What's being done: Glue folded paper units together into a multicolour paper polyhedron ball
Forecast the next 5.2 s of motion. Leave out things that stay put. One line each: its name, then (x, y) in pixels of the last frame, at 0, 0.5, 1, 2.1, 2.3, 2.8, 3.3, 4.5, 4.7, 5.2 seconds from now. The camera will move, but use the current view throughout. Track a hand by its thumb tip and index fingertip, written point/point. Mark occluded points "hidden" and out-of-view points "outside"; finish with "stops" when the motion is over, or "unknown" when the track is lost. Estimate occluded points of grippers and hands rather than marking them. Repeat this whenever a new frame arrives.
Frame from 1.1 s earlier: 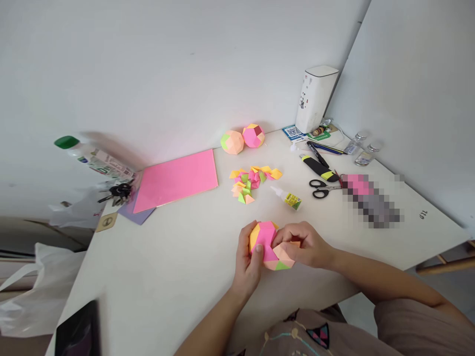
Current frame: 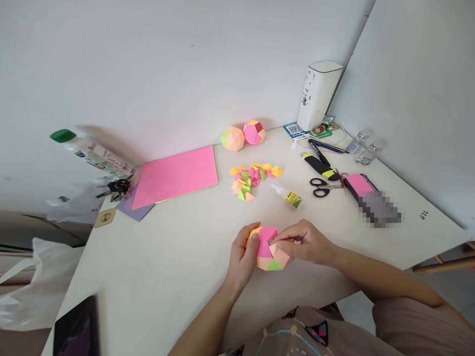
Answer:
left hand: (255, 231)/(260, 226) (256, 231)/(260, 226) (258, 232)/(262, 226) (284, 263)/(263, 218) (285, 263)/(263, 218) (284, 260)/(263, 217) (287, 266)/(267, 220) (284, 259)/(269, 221) stops
right hand: (277, 245)/(275, 254) (277, 244)/(273, 250) (274, 245)/(275, 251) (275, 229)/(278, 226) (274, 233)/(276, 234) (277, 232)/(280, 225) (278, 243)/(282, 233) (274, 241)/(280, 228) (274, 241)/(281, 228) (273, 245)/(279, 235)

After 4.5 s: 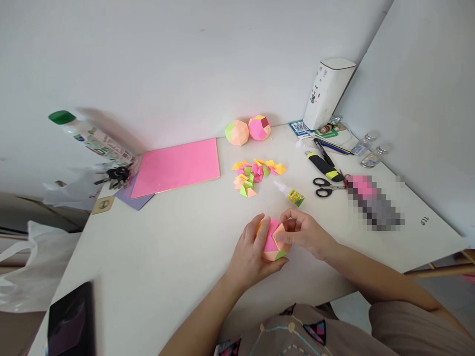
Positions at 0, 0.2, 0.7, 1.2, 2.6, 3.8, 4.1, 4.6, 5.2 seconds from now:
partly assembled multicolour paper ball: (273, 239) (273, 239) (273, 241) (273, 242) (274, 239) (277, 249) (278, 258) (280, 270) (279, 262)
left hand: (284, 257)/(271, 218) (283, 256)/(271, 217) (284, 257)/(273, 219) (285, 258)/(274, 220) (284, 253)/(271, 220) (274, 247)/(270, 223) (272, 240)/(272, 234) (276, 243)/(276, 250) (274, 244)/(272, 252)
right hand: (277, 238)/(282, 226) (276, 238)/(283, 226) (275, 242)/(281, 233) (274, 243)/(281, 233) (275, 245)/(278, 231) (278, 232)/(277, 228) (277, 244)/(273, 238) (279, 246)/(273, 242) (277, 235)/(274, 237)

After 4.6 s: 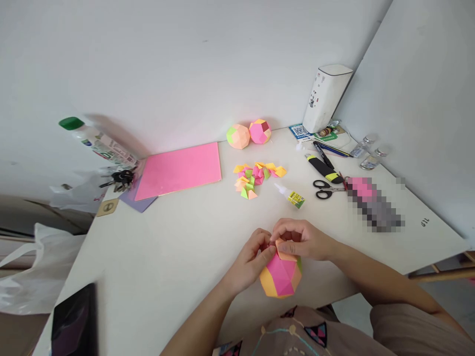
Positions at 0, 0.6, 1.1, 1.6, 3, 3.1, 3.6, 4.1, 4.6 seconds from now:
partly assembled multicolour paper ball: (281, 271) (280, 263) (275, 256) (274, 259) (280, 273) stops
small glue bottle with yellow-green label: (292, 197) (292, 197) (293, 196) (308, 211) (292, 241) stops
left hand: (277, 244)/(276, 251) (274, 245)/(273, 253) (272, 238)/(269, 247) (272, 239)/(274, 246) (281, 252)/(284, 259) (282, 253)/(284, 261) (283, 253)/(283, 262) stops
right hand: (279, 246)/(273, 243) (277, 236)/(274, 238) (293, 201)/(293, 191) (320, 208)/(312, 199) (308, 255)/(300, 227) stops

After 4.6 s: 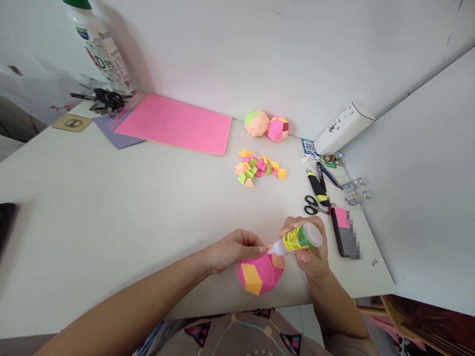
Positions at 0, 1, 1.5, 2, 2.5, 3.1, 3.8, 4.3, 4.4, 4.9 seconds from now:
partly assembled multicolour paper ball: (260, 270) (259, 260) (260, 255) (260, 261) (254, 264) (252, 264) stops
small glue bottle with yellow-green label: (297, 239) (306, 218) (291, 203) (289, 205) (284, 208) stops
left hand: (271, 250)/(263, 260) (265, 242)/(262, 250) (259, 237)/(254, 247) (259, 242)/(252, 251) (261, 244)/(257, 251) (260, 243)/(253, 250) (258, 248)/(253, 254) (255, 252)/(250, 254) stops
right hand: (302, 256)/(298, 230) (322, 212)/(308, 209) (295, 198)/(301, 210) (285, 207)/(294, 219) (269, 242)/(265, 237) (268, 246)/(268, 240) (265, 252)/(264, 247) (263, 254)/(262, 249) stops

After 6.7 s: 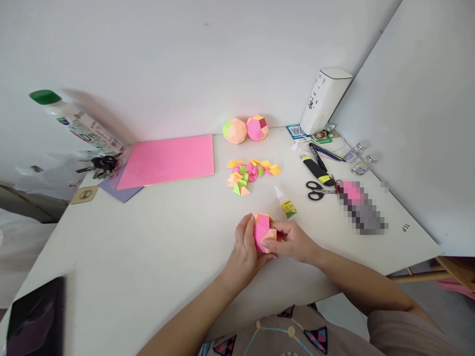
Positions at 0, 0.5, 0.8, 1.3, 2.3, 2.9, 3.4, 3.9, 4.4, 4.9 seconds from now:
partly assembled multicolour paper ball: (264, 233) (265, 234) (265, 234) (263, 235) (267, 238) (266, 238) (255, 233) (242, 242) (235, 227) (241, 234)
left hand: (274, 251)/(257, 217) (274, 249)/(257, 217) (272, 248)/(257, 218) (275, 255)/(256, 212) (278, 260)/(264, 220) (276, 257)/(270, 226) (238, 221)/(264, 220) (214, 215)/(250, 213) (214, 213)/(243, 206) (216, 217)/(241, 209)
right hand: (263, 243)/(271, 244) (262, 244)/(271, 247) (261, 245)/(270, 246) (269, 246)/(260, 232) (268, 231)/(274, 237) (269, 237)/(277, 242) (257, 262)/(261, 261) (295, 231)/(282, 228) (279, 228)/(265, 226) (273, 229)/(265, 215)

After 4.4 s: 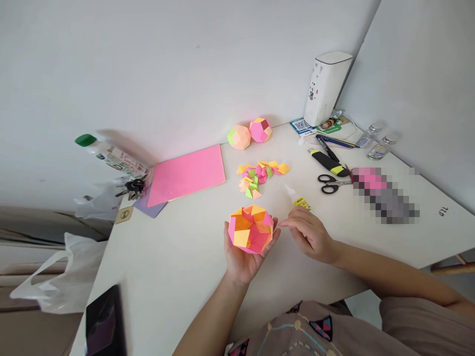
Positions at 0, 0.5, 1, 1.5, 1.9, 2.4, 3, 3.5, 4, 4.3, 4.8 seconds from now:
partly assembled multicolour paper ball: (251, 229) (257, 236) (287, 244) (293, 251) (278, 236) (282, 236) (284, 249) (285, 255) stops
small glue bottle with yellow-green label: (299, 201) (299, 201) (299, 201) (299, 201) (299, 201) (299, 201) (299, 201) (296, 198) (311, 204) (315, 215) (312, 231)
left hand: (230, 219)/(255, 209) (231, 222)/(254, 212) (278, 247)/(274, 216) (280, 242)/(276, 219) (270, 230)/(256, 214) (277, 245)/(275, 222) (279, 242)/(278, 248) (277, 235)/(278, 244) (274, 233)/(280, 244) stops
right hand: (293, 227)/(278, 226) (287, 228)/(278, 216) (284, 222)/(277, 219) (284, 219)/(278, 216) (287, 231)/(280, 231) (283, 244)/(286, 242) (285, 235)/(276, 234) (297, 204)/(295, 192) (308, 215)/(313, 194) (317, 231)/(316, 206) (313, 247)/(309, 219)

